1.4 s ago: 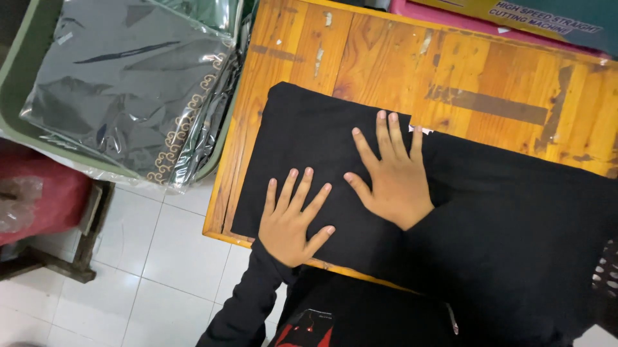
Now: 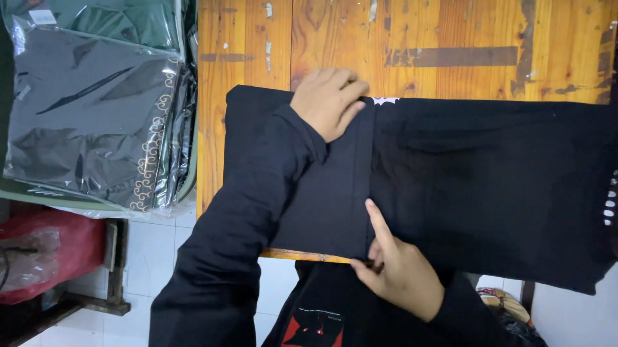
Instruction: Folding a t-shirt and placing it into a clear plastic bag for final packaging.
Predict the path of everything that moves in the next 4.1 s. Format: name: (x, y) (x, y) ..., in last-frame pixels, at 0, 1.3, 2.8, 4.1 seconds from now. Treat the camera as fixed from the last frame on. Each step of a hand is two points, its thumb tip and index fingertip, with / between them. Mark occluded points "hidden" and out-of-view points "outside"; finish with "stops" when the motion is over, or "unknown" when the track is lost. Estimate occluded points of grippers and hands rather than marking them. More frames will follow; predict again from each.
black printed t-shirt with hang tag: (415, 183) (383, 156) (472, 131) (478, 130)
left hand: (361, 102)/(362, 90) (206, 158)/(199, 138) (432, 161)/(427, 98) (540, 0)/outside
right hand: (355, 263)/(367, 205) (310, 195)/(304, 152) (543, 84)/(586, 32) (517, 160)/(560, 125)

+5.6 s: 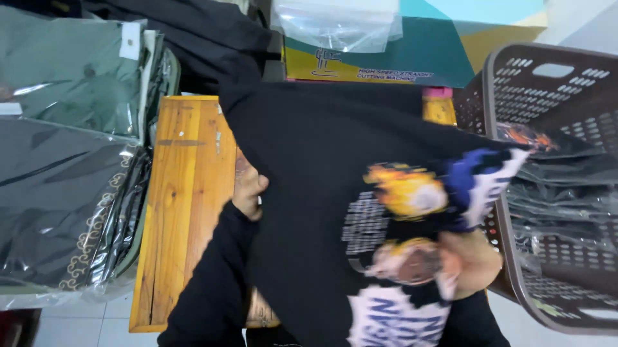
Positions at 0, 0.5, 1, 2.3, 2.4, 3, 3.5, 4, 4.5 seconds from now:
black printed t-shirt with hang tag: (362, 207) (353, 208) (356, 214) (358, 214) (360, 215) (362, 218) (353, 212) (349, 205) (356, 205)
left hand: (273, 182)/(276, 151) (309, 179)/(292, 177) (364, 162)/(362, 139) (394, 146)/(391, 140) (404, 150)/(412, 135) (415, 186)/(421, 156) (395, 146)/(403, 133) (246, 175)/(232, 157) (273, 180)/(274, 168)
right hand: (443, 235)/(429, 194) (421, 209)/(448, 183) (413, 167)/(418, 154) (445, 153)/(452, 133) (452, 154)/(455, 136) (414, 216)/(438, 194) (412, 179)/(419, 156) (421, 179)/(424, 157) (419, 182)/(431, 161)

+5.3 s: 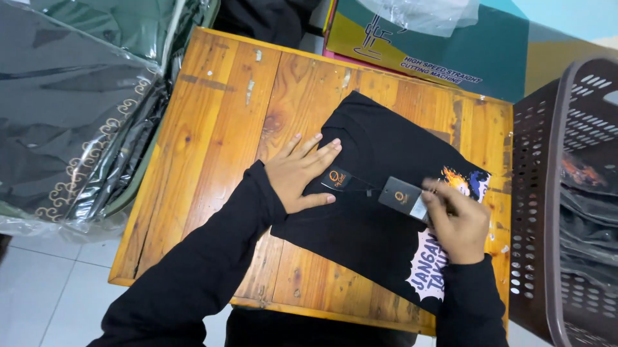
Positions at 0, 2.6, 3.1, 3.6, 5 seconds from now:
black printed t-shirt with hang tag: (381, 200) (380, 182) (380, 182) (380, 182) (404, 252)
clear plastic bag: hidden hidden outside outside (303, 142)
right hand: (420, 195)/(419, 188) (432, 46)/(430, 48) (439, 33)/(447, 45) (439, 25)/(440, 31) (449, 263)/(478, 231)

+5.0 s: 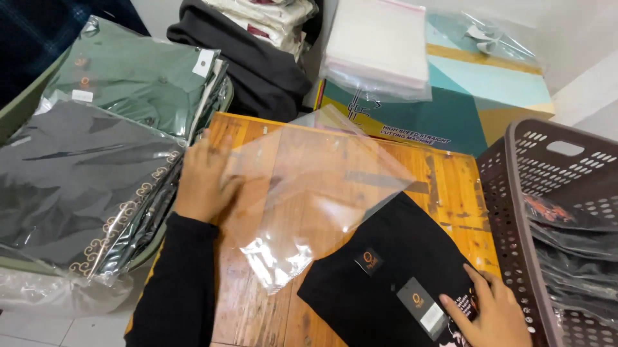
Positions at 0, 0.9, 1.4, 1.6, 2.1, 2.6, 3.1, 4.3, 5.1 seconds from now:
black printed t-shirt with hang tag: (401, 284) (384, 263) (384, 263) (384, 263) (384, 263) (384, 263) (384, 263) (392, 264) (401, 274)
clear plastic bag: (304, 193) (293, 204) (287, 181) (281, 172) (301, 160) (316, 185) (313, 199) (292, 209) (287, 196)
left hand: (243, 180)/(230, 138) (257, 219)/(253, 168) (248, 187)/(202, 141) (237, 175)/(202, 130) (223, 172)/(196, 142) (221, 168)/(217, 147) (267, 176)/(267, 155) (285, 192)/(273, 159) (278, 180)/(268, 147)
right hand: (444, 295)/(464, 263) (355, 161)/(358, 151) (364, 143)/(366, 119) (354, 133)/(352, 133) (410, 194)/(416, 184) (380, 264)/(357, 250) (334, 275)/(307, 262) (388, 219)/(394, 190) (398, 215)/(414, 201)

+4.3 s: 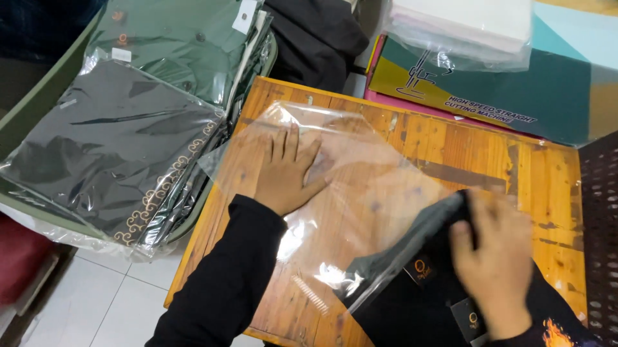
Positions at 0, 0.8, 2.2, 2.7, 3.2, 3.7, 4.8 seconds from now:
black printed t-shirt with hang tag: (454, 294) (459, 297) (431, 300) (443, 298) (447, 290) (454, 280) (438, 264)
clear plastic bag: (333, 198) (329, 183) (331, 172) (332, 181) (335, 185) (340, 175) (343, 170)
left hand: (328, 178)/(317, 137) (321, 164)/(311, 123) (381, 249)/(403, 217) (360, 298)/(366, 246) (323, 272)/(331, 270) (319, 267)/(324, 266) (319, 264)/(320, 273)
right hand: (451, 229)/(465, 193) (462, 220)/(485, 203) (428, 204)/(478, 175) (426, 261)/(440, 246) (377, 314)/(362, 286) (395, 295)/(387, 264) (339, 277)/(339, 246)

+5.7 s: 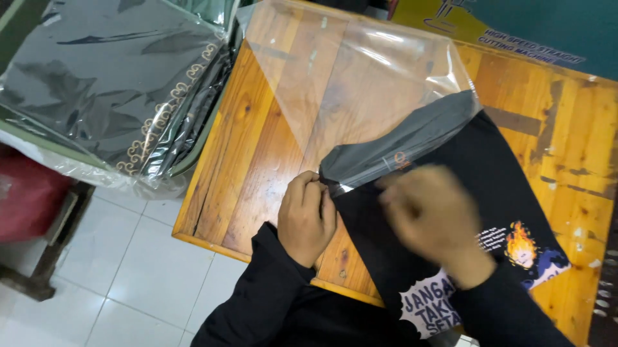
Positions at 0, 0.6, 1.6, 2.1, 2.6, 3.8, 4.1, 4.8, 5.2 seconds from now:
black printed t-shirt with hang tag: (449, 202) (429, 220) (426, 250) (410, 238) (406, 243) (405, 242) (407, 240) (411, 235) (413, 237)
clear plastic bag: (362, 92) (438, 60) (459, 118) (442, 111) (444, 114) (480, 96) (505, 114) (521, 132) (485, 110)
left hand: (323, 190)/(324, 190) (350, 136)/(356, 125) (355, 148)/(344, 143) (364, 166)/(341, 140) (387, 169)/(371, 138) (366, 151)/(369, 138) (367, 149)/(350, 111) (365, 141)/(350, 135) (359, 143)/(345, 148)
right hand: (389, 191)/(383, 182) (495, 149)/(502, 137) (381, 166)/(377, 140) (379, 155)/(367, 142) (389, 155)/(378, 143) (380, 155)/(364, 144) (380, 158)/(358, 152) (393, 175)/(385, 155) (513, 81)/(525, 34)

